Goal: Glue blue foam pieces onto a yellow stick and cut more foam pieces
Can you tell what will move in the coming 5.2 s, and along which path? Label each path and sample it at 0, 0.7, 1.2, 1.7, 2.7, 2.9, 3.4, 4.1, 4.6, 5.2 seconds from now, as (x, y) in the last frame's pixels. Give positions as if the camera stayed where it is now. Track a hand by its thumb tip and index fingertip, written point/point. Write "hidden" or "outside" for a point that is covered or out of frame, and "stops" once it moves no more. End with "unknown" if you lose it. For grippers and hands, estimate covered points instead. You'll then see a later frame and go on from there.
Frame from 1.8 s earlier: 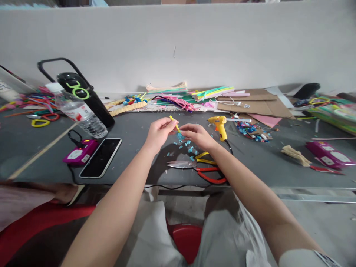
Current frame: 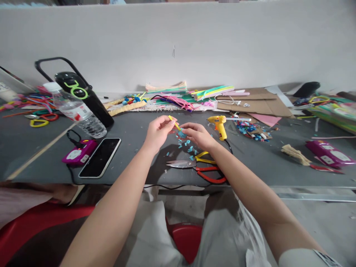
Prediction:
yellow stick with blue foam head: (177, 127) (179, 128) (171, 126) (164, 125) (164, 123) (168, 127) (170, 133) (172, 133) (172, 132) (172, 127)
left hand: (178, 121)/(176, 122) (177, 120)/(176, 121) (169, 118)/(168, 120) (162, 119)/(162, 116) (160, 121)/(159, 118) (164, 119)/(163, 118) (172, 122)/(170, 121) (173, 125)/(171, 123) (169, 124)/(166, 123) (166, 123)/(165, 124)
right hand: (181, 131)/(179, 129) (186, 127)/(181, 128) (189, 123)/(192, 131) (184, 123)/(187, 131) (195, 124)/(200, 131) (196, 130)/(197, 131) (188, 134)/(189, 138) (181, 148)/(180, 148) (187, 136)/(186, 134) (179, 138)/(175, 131)

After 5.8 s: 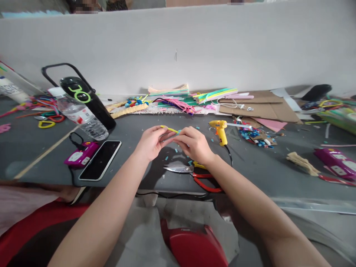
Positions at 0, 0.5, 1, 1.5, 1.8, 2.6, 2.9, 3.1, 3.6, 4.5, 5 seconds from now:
yellow stick with blue foam head: (174, 131) (169, 133) (171, 141) (175, 143) (178, 142) (175, 138) stops
yellow hot glue gun: (220, 129) (220, 129) (220, 129) (220, 129) (217, 127) (207, 139) (206, 140) (204, 141) (204, 141) (224, 132) (221, 133)
left hand: (167, 129)/(168, 129) (165, 126)/(163, 127) (170, 134)/(169, 132) (174, 136)/(174, 135) (175, 134)/(173, 132) (173, 131)/(171, 129) stops
right hand: (176, 141)/(173, 142) (190, 125)/(189, 131) (214, 150)/(203, 147) (221, 135)/(231, 142) (211, 131)/(215, 135) (203, 147)/(200, 146) unknown

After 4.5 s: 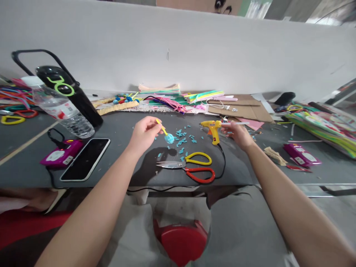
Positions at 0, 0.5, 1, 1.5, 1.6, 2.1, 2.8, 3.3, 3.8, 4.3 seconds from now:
yellow stick with blue foam head: (166, 133) (166, 134) (168, 135) (172, 140) (172, 140) (178, 147) (177, 150) (176, 142) (174, 138) (174, 138)
yellow hot glue gun: (213, 129) (210, 129) (188, 130) stops
left hand: (164, 125)/(162, 124) (164, 126)/(163, 124) (165, 127)/(164, 126) (172, 132)/(171, 131) (172, 132)/(171, 131) (182, 138)/(181, 141) (183, 138)/(180, 144) (179, 132)/(177, 135) (174, 127)/(173, 129) (174, 127)/(174, 129)
right hand: (231, 122)/(222, 126) (220, 124)/(219, 123) (227, 117)/(220, 112) (193, 142)/(187, 140) (187, 145)/(184, 145) (182, 139)/(183, 139) (185, 140)/(184, 144) (184, 142)/(184, 146) (180, 142)/(185, 149) (180, 142)/(184, 148)

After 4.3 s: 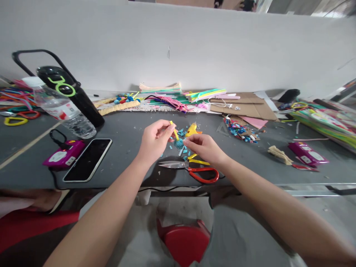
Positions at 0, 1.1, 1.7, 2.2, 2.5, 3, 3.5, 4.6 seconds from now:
yellow stick with blue foam head: (177, 137) (180, 138) (181, 139) (182, 140) (176, 138) (167, 134) (168, 135) (164, 141)
yellow hot glue gun: (192, 131) (192, 131) (192, 131) (192, 131) (192, 131) (194, 132) (210, 124) (200, 134)
left hand: (177, 126)/(176, 128) (178, 126)/(178, 128) (182, 128)/(180, 130) (182, 129)/(181, 131) (176, 125)/(175, 127) (166, 121)/(165, 123) (167, 122)/(166, 124) (162, 129)/(164, 129)
right hand: (183, 141)/(187, 148) (187, 145)/(183, 144) (185, 145)/(183, 144) (186, 145)/(183, 143) (203, 132)/(205, 140) (197, 139)/(197, 134) (212, 129)/(210, 127) (195, 143)/(197, 145)

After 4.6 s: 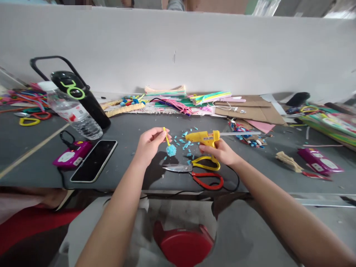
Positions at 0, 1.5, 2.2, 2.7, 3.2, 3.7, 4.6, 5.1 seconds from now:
yellow stick with blue foam head: (169, 144) (166, 140) (181, 143) (181, 143) (181, 144) (181, 143) (184, 143) (185, 144)
yellow hot glue gun: (206, 139) hidden (220, 133) stops
left hand: (168, 132)/(169, 132) (164, 127)/(161, 129) (180, 130)/(176, 132) (180, 131)/(176, 133) (180, 131)/(176, 133) (178, 131)/(175, 132) (184, 132)/(181, 133) (186, 134)/(183, 134)

